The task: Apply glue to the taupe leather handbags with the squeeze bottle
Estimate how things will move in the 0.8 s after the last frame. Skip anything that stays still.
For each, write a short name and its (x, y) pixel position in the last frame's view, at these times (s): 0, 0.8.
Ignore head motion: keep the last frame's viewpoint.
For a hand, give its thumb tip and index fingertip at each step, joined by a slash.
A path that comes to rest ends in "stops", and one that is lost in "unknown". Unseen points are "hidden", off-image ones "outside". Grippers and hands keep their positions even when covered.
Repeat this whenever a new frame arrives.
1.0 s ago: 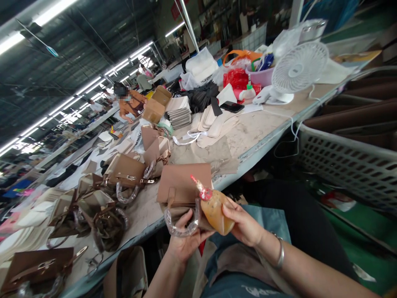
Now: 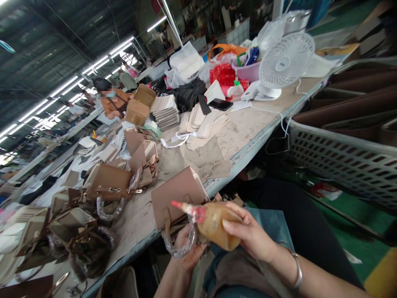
amber glue squeeze bottle with red nozzle: (216, 224) (219, 207)
left hand: (199, 221)/(201, 219) (200, 222)/(203, 212)
right hand: (225, 223)/(216, 208) (225, 204)/(216, 196)

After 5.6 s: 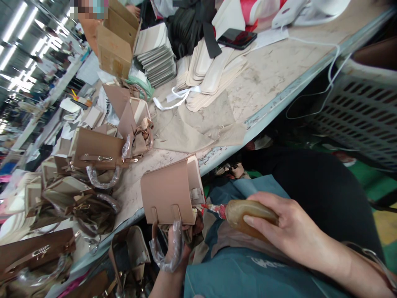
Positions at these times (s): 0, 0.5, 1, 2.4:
amber glue squeeze bottle with red nozzle: (248, 217) (245, 214) (240, 209) (238, 214)
right hand: (248, 215)/(245, 212) (247, 214)/(245, 212) (246, 211)/(237, 207) (251, 216)/(239, 216)

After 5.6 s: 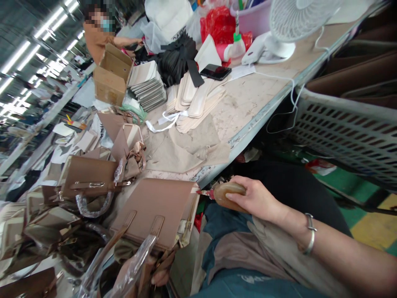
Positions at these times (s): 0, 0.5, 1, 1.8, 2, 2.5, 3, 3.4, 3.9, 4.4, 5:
amber glue squeeze bottle with red nozzle: (227, 195) (234, 230) (192, 292) (176, 233) (163, 238) (200, 223) (205, 197) (214, 183) (176, 194) (163, 203) (169, 208)
taupe leather handbag with plastic-wrapped handles: hidden hidden (161, 222) (152, 211) (147, 205) (137, 209) (142, 209) (152, 202) (155, 208) (147, 214) (150, 217)
right hand: (228, 195)/(227, 190) (250, 242)/(223, 214) outside/(193, 253) (185, 236)/(179, 206) (173, 240)/(168, 211) (213, 227)/(201, 189) (229, 199)/(207, 196) (220, 176)/(208, 167) (180, 179)/(175, 179) (165, 187)/(158, 184) (164, 189)/(167, 189)

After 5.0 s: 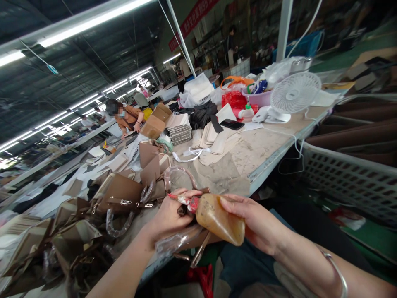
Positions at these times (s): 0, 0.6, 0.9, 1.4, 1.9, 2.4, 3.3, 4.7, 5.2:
amber glue squeeze bottle with red nozzle: (218, 217) (231, 206) (231, 207) (215, 221) (247, 208) (255, 208) (239, 205) (245, 202) (255, 215)
taupe leather handbag with plastic-wrapped handles: (189, 232) (197, 230) (199, 232) (190, 212) (194, 225) (200, 242) (204, 246) hidden (212, 232)
left hand: (193, 214)/(202, 195) (190, 213)/(195, 200) (191, 214)/(197, 201) (213, 234)/(211, 218) unknown
right hand: (218, 200)/(213, 204) (237, 192)/(226, 192) (232, 192)/(221, 195) (227, 201)/(205, 208) (251, 194)/(243, 195) (272, 217)/(264, 208) (256, 213)/(253, 220) (257, 210)/(258, 214) (267, 224)/(270, 227)

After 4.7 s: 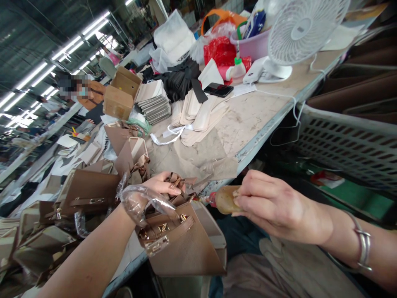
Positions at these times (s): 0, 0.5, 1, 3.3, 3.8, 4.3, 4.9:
amber glue squeeze bottle with red nozzle: (227, 199) (240, 212) (238, 206) (222, 197) (223, 197) (220, 182) (216, 183)
taupe leather handbag with plastic-wrapped handles: hidden (188, 236) (189, 235) (172, 210) (172, 209) (173, 193) (173, 199)
right hand: (242, 211)/(243, 215) (255, 223)/(258, 227) (248, 216)/(249, 215) (224, 198)/(231, 199) (224, 198)/(231, 200) (225, 184)/(227, 185) (218, 182)/(223, 185)

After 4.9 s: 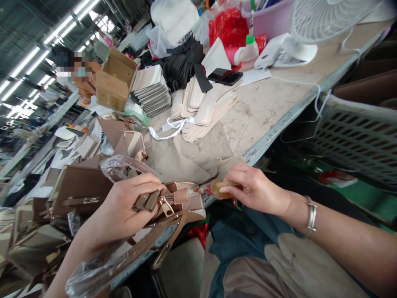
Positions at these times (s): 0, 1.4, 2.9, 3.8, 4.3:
amber glue squeeze bottle with red nozzle: (221, 188) (227, 188) (226, 201) (233, 200) (232, 198)
taupe leather handbag with plastic-wrapped handles: (171, 209) (173, 215) (173, 212) (175, 219) (174, 227)
left hand: (156, 202)/(164, 202) (158, 212)/(170, 207) (158, 202)/(167, 202) (159, 227)/(172, 220) (159, 238)/(172, 230)
right hand: (224, 188)/(229, 190) (226, 183)/(231, 186) (228, 201)/(236, 206) (230, 193)/(237, 196) (228, 192)/(233, 194)

